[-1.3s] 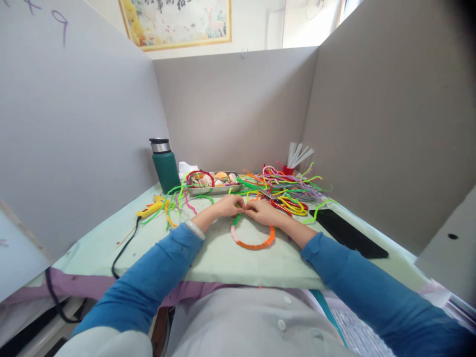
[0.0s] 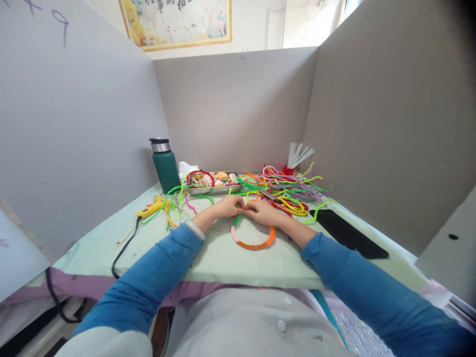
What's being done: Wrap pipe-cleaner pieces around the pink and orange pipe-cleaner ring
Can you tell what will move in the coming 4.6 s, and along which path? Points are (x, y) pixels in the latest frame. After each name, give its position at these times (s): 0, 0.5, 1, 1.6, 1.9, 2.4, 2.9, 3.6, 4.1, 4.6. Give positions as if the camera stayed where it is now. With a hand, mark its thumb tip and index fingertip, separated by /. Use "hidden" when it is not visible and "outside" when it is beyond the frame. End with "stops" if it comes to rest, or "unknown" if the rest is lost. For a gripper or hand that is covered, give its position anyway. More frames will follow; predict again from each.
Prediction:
pink, orange and green pipe-cleaner ring: (254, 247) (254, 247) (253, 247) (253, 247) (253, 247) (253, 247) (255, 246) (256, 243) (255, 243) (257, 237)
left hand: (244, 212)/(243, 210) (244, 212)/(243, 211) (244, 211)/(243, 210) (244, 212)/(243, 210) (244, 212)/(243, 211) (245, 211)/(244, 210) (246, 208)/(244, 207) (247, 205)/(244, 204) (249, 203)/(245, 204) (249, 203)/(244, 203)

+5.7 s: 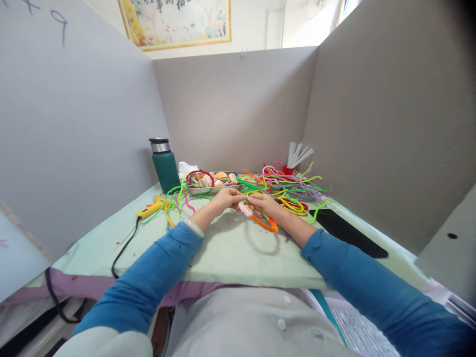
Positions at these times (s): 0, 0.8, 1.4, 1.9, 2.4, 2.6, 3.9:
pink, orange and green pipe-cleaner ring: (260, 221) (254, 240) stops

